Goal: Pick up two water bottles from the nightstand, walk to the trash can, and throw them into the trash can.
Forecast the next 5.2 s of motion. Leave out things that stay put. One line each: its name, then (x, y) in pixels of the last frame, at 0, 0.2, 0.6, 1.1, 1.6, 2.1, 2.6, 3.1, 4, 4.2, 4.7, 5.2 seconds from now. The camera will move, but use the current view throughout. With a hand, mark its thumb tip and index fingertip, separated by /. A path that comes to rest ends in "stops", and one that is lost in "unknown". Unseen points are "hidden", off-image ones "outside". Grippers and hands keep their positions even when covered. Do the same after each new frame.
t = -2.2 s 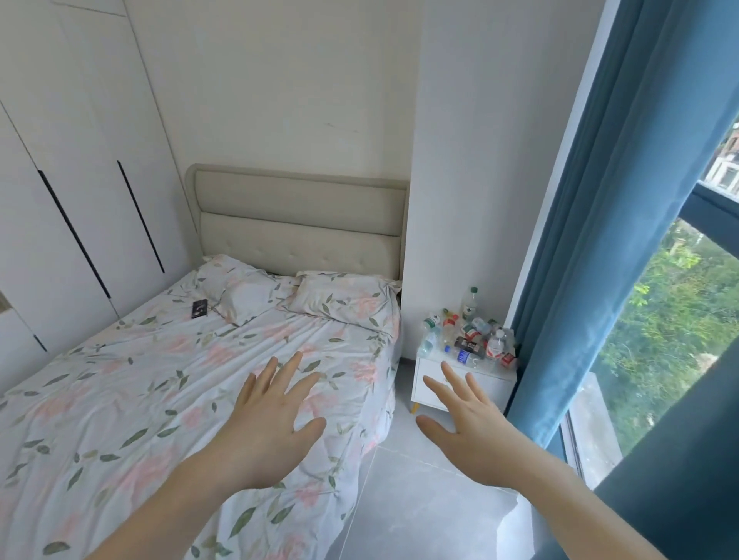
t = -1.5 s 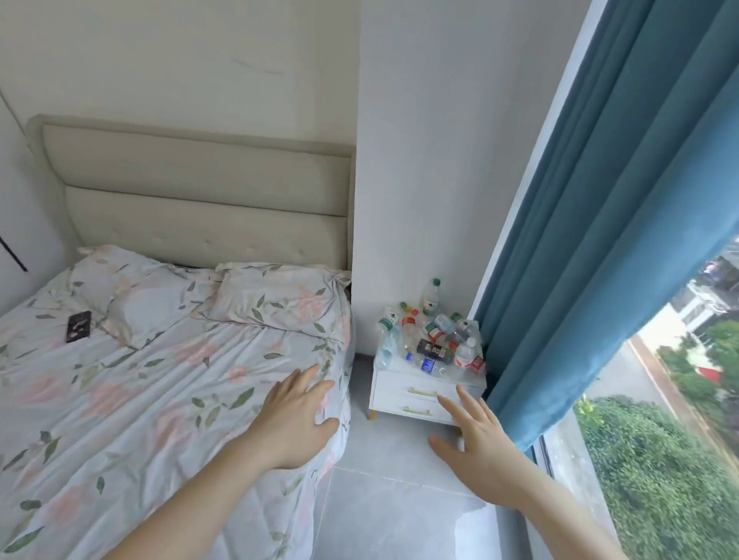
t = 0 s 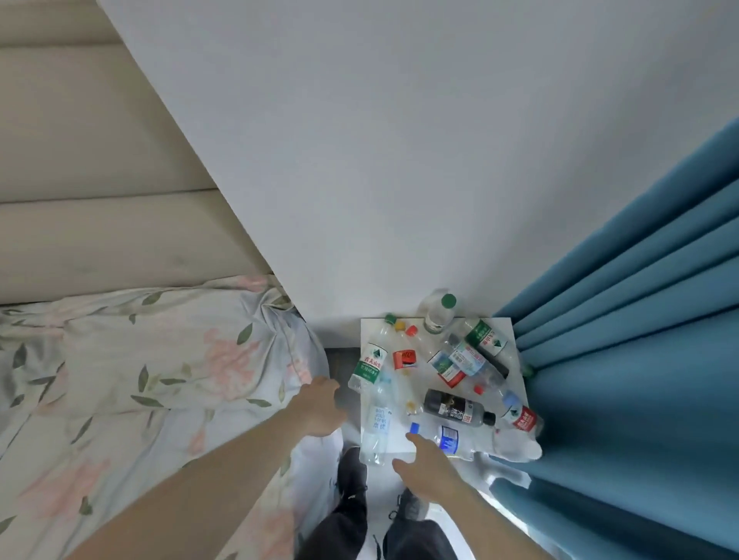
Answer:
green-capped water bottle with green and white label: (372, 358) (372, 358) (373, 356) (347, 373) (360, 392) (373, 453) outside hidden hidden hidden hidden hidden
clear water bottle with pale blue cap and label: (379, 418) (379, 418) (375, 419) (390, 433) (463, 423) (504, 445) outside outside hidden hidden hidden hidden
left hand: (343, 407)/(336, 392) (355, 381)/(344, 367) (370, 376)/(359, 362) (349, 407)/(340, 385) (359, 460)/(357, 421) (428, 518)/(396, 472) outside unknown
right hand: (394, 458)/(407, 431) (384, 435)/(402, 415) (368, 425)/(392, 412) (377, 441)/(403, 424) (445, 459)/(476, 422) (498, 493)/(510, 427) outside unknown

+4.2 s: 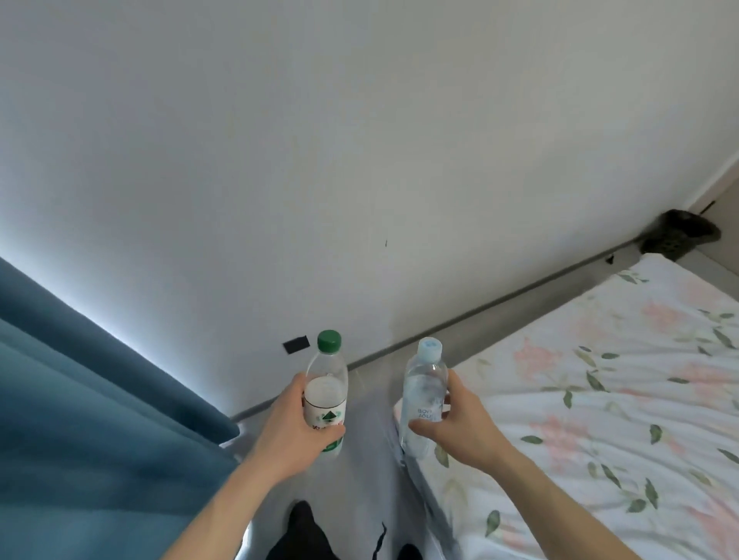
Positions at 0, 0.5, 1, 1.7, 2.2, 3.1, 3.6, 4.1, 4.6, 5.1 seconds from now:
green-capped water bottle with green and white label: (326, 393) (338, 275) (396, 223) (472, 192) (571, 165) (684, 141) (732, 123) outside outside outside
clear water bottle with pale blue cap and label: (424, 397) (403, 306) (443, 254) (510, 224) (619, 200) (728, 168) outside outside outside outside
left hand: (343, 434)/(327, 393) (339, 301)/(339, 271) (394, 242)/(399, 214) (467, 207)/(474, 185) (568, 179)/(572, 159) (686, 149)/(688, 136) (726, 131)/(735, 120) outside outside outside
right hand: (415, 426)/(424, 380) (388, 320)/(409, 288) (429, 262)/(451, 243) (495, 231)/(518, 214) (603, 203)/(630, 190) (714, 167)/outside outside outside outside outside

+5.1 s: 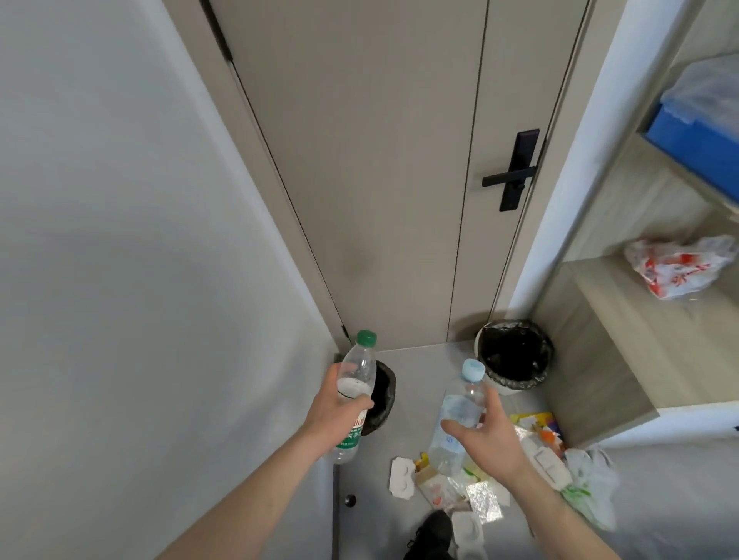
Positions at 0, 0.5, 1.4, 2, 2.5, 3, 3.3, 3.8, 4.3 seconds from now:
green-capped water bottle with green and white label: (354, 394) (425, 319) (504, 311) (516, 334) (514, 344) stops
clear water bottle with pale blue cap and label: (458, 418) (509, 345) (550, 338) (534, 348) (530, 350) (523, 356) (521, 351) (527, 353) (527, 353)
left hand: (373, 403)/(360, 368) (444, 315)/(428, 291) (508, 312)/(511, 296) (517, 330)/(520, 327) (512, 341)/(517, 337) (508, 339)/(517, 336) (502, 338)/(516, 337) (499, 330)/(515, 331) (523, 316)/(541, 315)
right hand: (445, 424)/(466, 387) (500, 347)/(524, 323) (546, 334)/(563, 332) (533, 346)/(547, 350) (530, 349)/(540, 349) (523, 358)/(531, 353) (521, 357)/(528, 351) (535, 360)/(541, 350) (565, 365)/(584, 359)

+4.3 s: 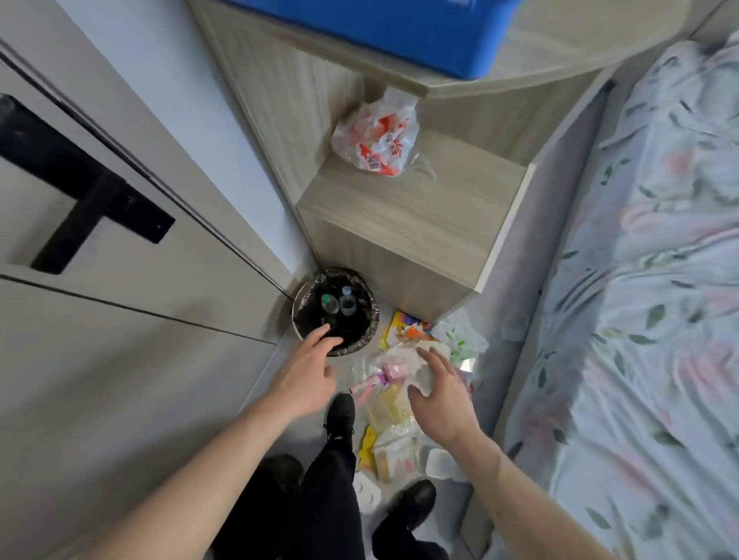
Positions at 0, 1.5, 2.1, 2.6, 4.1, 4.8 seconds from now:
left hand: (326, 363)/(340, 334) outside outside outside unknown
right hand: (413, 384)/(418, 348) outside outside outside unknown

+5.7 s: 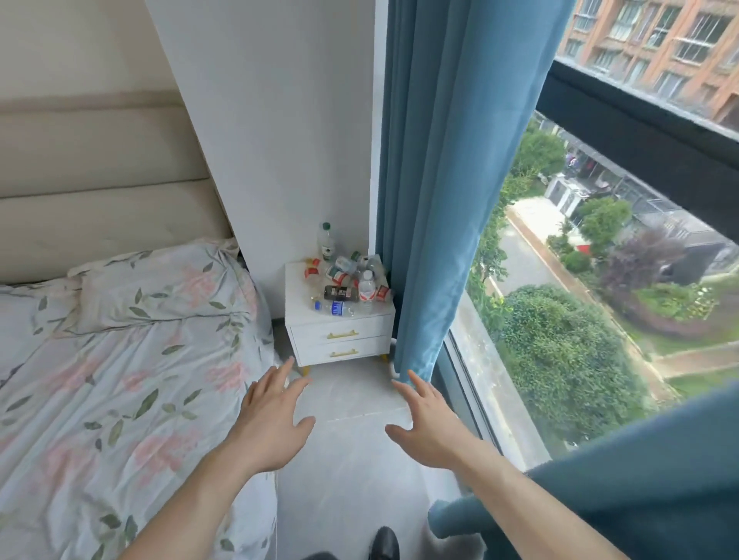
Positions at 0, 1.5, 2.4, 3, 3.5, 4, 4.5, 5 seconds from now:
water bottle with dark blue cap and blue label: (336, 308) (336, 308) (340, 304) (316, 252) (330, 227) (387, 292) (381, 526) outside
clear water bottle with white cap: (366, 290) (366, 290) (367, 292) (361, 266) (367, 263) (381, 363) outside outside
left hand: (312, 409)/(308, 369) (315, 279)/(317, 273) (326, 301)/(325, 299) (311, 248)/(306, 244) (326, 225)/(327, 218) (381, 286)/(391, 289) (373, 517)/(388, 535) outside
right hand: (388, 423)/(395, 376) (364, 265)/(370, 257) (361, 277)/(366, 271) (353, 247)/(363, 245) (359, 246)/(367, 240) (371, 341)/(391, 342) outside outside

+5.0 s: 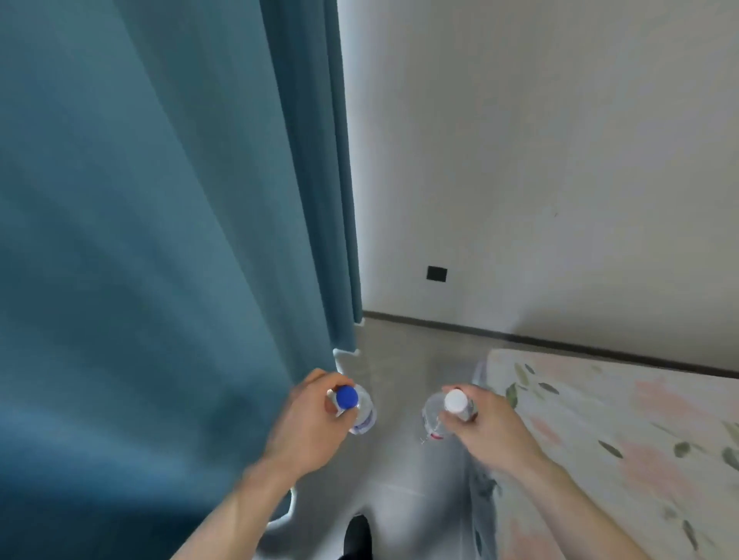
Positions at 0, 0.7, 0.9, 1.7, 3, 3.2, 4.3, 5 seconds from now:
water bottle with dark blue cap and blue label: (356, 410) (454, 258) (474, 225) (559, 177) outside outside outside outside
clear water bottle with white cap: (446, 413) (504, 285) (526, 253) (587, 209) outside outside outside outside
left hand: (357, 410)/(355, 395) (454, 256)/(454, 248) (472, 224)/(472, 214) (557, 178)/(564, 174) outside outside outside outside
right hand: (442, 415)/(442, 393) (510, 282)/(513, 275) (524, 249)/(528, 246) (593, 204)/(601, 201) outside outside outside outside

